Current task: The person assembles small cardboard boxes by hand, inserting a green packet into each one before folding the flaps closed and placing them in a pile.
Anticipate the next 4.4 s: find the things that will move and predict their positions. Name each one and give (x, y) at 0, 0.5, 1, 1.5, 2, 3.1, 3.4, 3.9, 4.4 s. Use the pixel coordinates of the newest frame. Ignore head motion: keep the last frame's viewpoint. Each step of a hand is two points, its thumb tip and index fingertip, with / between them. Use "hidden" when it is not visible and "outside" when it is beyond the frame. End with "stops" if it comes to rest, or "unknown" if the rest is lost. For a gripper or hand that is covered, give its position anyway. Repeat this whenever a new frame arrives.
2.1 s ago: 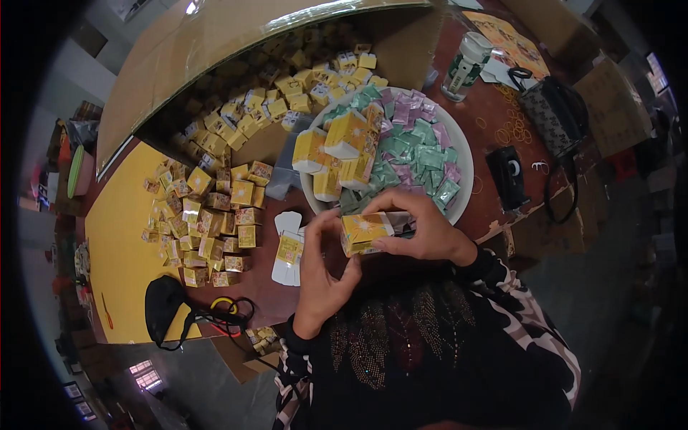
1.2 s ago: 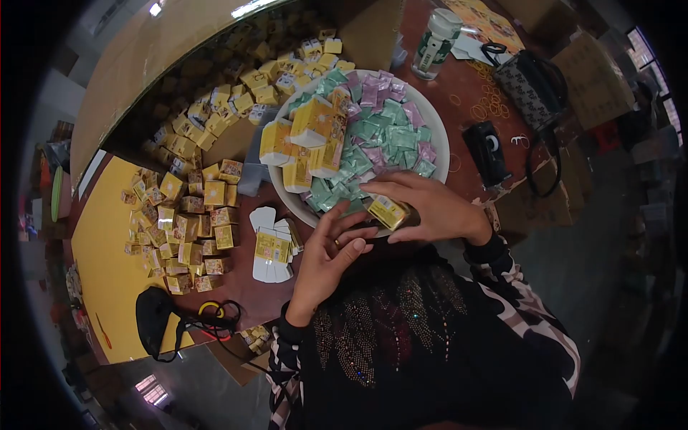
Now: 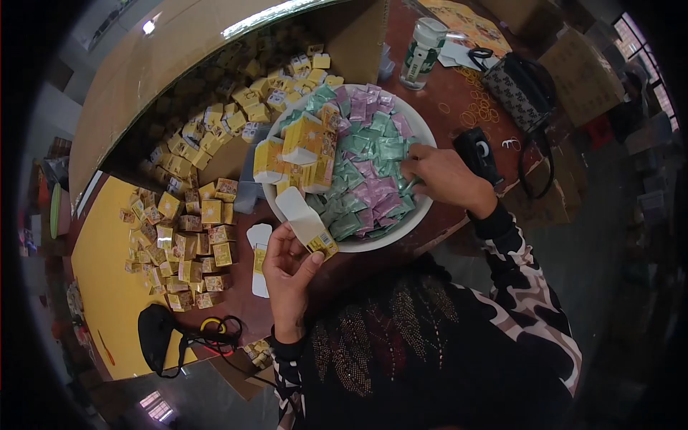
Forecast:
small yellow cardboard box: (315, 235) (328, 228) (325, 227) (347, 253) (334, 237) (335, 243) (316, 237) hidden hidden
green packet: hidden (336, 206) (320, 219) hidden hidden hidden hidden hidden hidden
left hand: (322, 254)/(296, 220) (334, 247)/(313, 211) (337, 251)/(305, 210) (347, 265)/(339, 239) (340, 254)/(300, 207) (333, 254)/(313, 218) (321, 254)/(311, 233) (161, 227)/(130, 228) (283, 277)/(234, 255)
right hand: (420, 187)/(412, 173) (364, 201)/(353, 199) (358, 216)/(343, 179) (346, 258)/(322, 226) (340, 251)/(324, 231) (335, 229)/(336, 223) (334, 240)/(318, 224) (362, 191)/(352, 171) (359, 194)/(347, 179)

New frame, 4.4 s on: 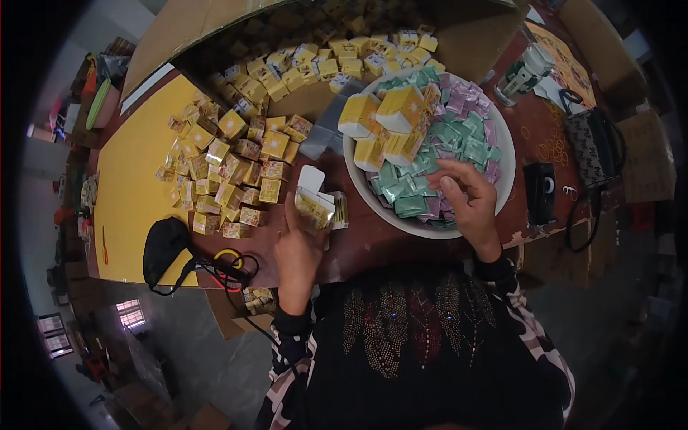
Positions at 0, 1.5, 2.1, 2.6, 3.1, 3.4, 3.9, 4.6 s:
small yellow cardboard box: (314, 206) (401, 226) (404, 223) (400, 229) (402, 201) (404, 228) (382, 207) (404, 199)
green packet: hidden hidden hidden hidden hidden hidden (481, 152) (412, 183)
left hand: (327, 234)/(286, 195) (398, 242)/(380, 206) (404, 238)/(390, 199) (400, 231)/(394, 199) (399, 219)/(388, 205) (388, 244)/(388, 202) (378, 237)/(373, 191) (406, 225)/(390, 184)
right hand: (444, 181)/(438, 162) (405, 234)/(392, 213) (410, 217)/(411, 210) (406, 224)/(408, 213) (403, 225)/(408, 187) (426, 211)/(423, 187) (479, 153)/(481, 145) (426, 180)/(427, 173)

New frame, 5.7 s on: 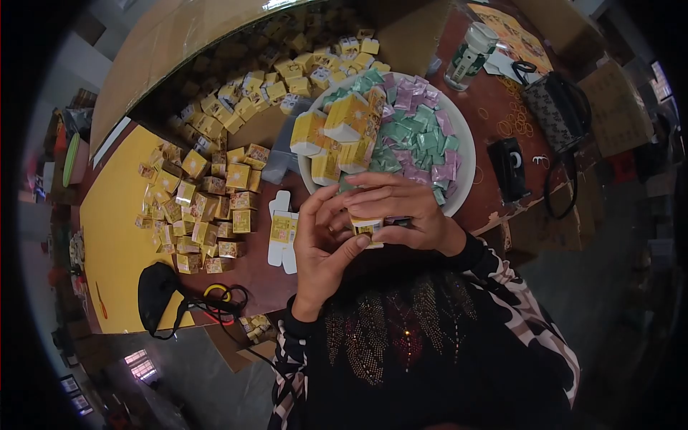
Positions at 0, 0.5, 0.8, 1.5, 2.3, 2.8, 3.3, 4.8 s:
small yellow cardboard box: (368, 230) (361, 217) (365, 222) (366, 226) hidden hidden hidden hidden
small yellow cardboard box: (284, 229) (284, 229) (284, 229) (284, 229) (284, 229) (280, 222) (346, 233) (349, 228)
left hand: (367, 240)/(334, 186) (371, 237)/(340, 186) (371, 240)/(347, 194) (366, 236)/(355, 205) (215, 194)/(183, 184) (295, 242)/(256, 213) (361, 255)/(345, 217) (366, 240)/(346, 201)
right hand: (372, 240)/(356, 215) (370, 221)/(367, 210) (371, 211)/(372, 204) (368, 219)/(365, 209) (389, 182)/(382, 162) (388, 189)/(381, 175) (357, 247)/(343, 195) (367, 226)/(366, 215)

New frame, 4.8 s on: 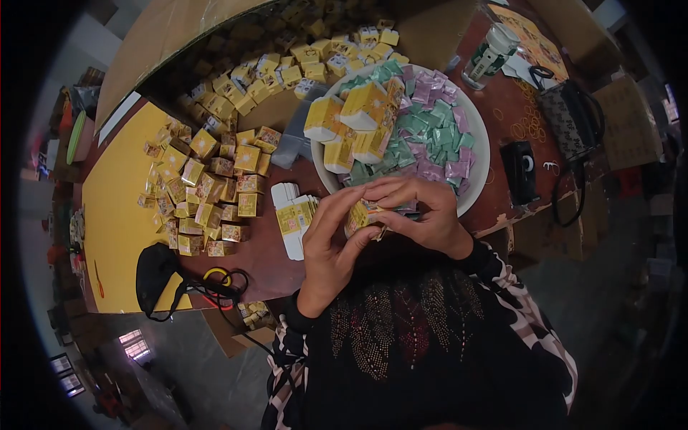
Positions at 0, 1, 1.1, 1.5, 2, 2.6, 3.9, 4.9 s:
small yellow cardboard box: (363, 218) (372, 225) (372, 225) (375, 209) (379, 213) (379, 208) (388, 209) (388, 208)
left hand: (378, 232)/(360, 189) (377, 228)/(373, 204) (377, 227)/(376, 205) (388, 231)/(356, 178) (390, 229)/(363, 178) (382, 228)/(377, 188) (381, 229)/(384, 194) (376, 226)/(387, 197)
right hand: (380, 217)/(381, 206) (381, 219)/(384, 210) (383, 219)/(385, 209) (383, 198)/(383, 190) (388, 202)/(372, 181) (390, 191)/(381, 183) (394, 188)/(397, 185) (391, 188)/(393, 181)

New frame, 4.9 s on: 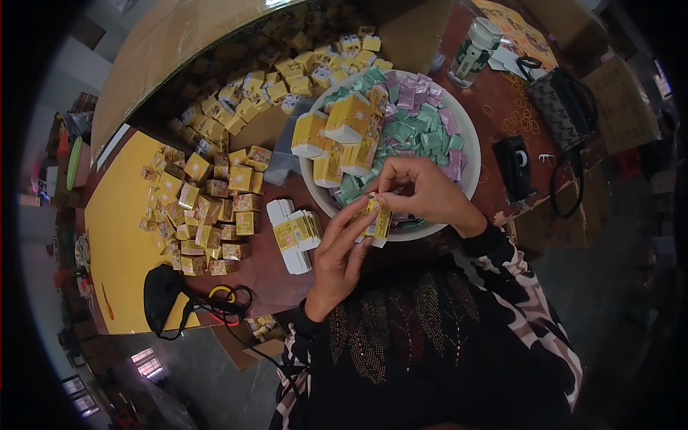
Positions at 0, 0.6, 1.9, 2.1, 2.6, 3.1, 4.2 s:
small yellow cardboard box: (374, 221) (362, 211) (354, 222) (350, 224) (345, 223) (327, 218) (334, 217)
left hand: (367, 238)/(374, 210) (361, 232)/(358, 205) (338, 238)/(346, 210) (335, 233)/(342, 213) (333, 226)/(335, 211) (318, 220)/(314, 207) (351, 235)/(329, 196)
right hand: (379, 200)/(381, 193) (376, 215)/(362, 190) (371, 210)/(367, 204) (370, 214)/(368, 208) (368, 214)/(356, 202) (356, 239)/(333, 199) (433, 149)/(429, 135)

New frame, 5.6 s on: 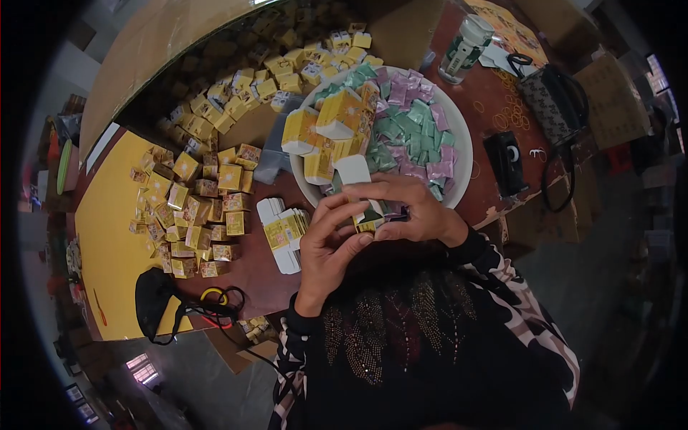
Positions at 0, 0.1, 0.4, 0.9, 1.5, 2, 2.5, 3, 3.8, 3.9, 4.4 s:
small yellow cardboard box: (369, 214) (371, 224) (364, 218) (360, 213) (361, 220) (250, 168) hidden hidden hidden hidden hidden
small yellow cardboard box: (279, 233) (279, 233) (279, 233) (279, 233) (279, 233) (281, 228) (282, 225) (292, 232) (365, 241) (364, 239) (349, 224)
left hand: (368, 238)/(357, 200) (371, 239)/(368, 213) (362, 229)/(330, 187) (369, 230)/(337, 185) (364, 231)/(334, 192) (261, 183)/(252, 170) (302, 235)/(253, 209) (314, 243)/(263, 203) (364, 254)/(354, 232) (362, 252)/(346, 231) (350, 237)/(340, 215)
right hand: (375, 234)/(353, 195) (374, 232)/(357, 195) (364, 223)/(352, 201) (364, 210)/(352, 195) (362, 214)/(352, 202) (385, 181)/(375, 147) (379, 189)/(369, 177) (354, 232)/(340, 193) (363, 245)/(344, 216) (362, 244)/(345, 220) (434, 162)/(430, 143)

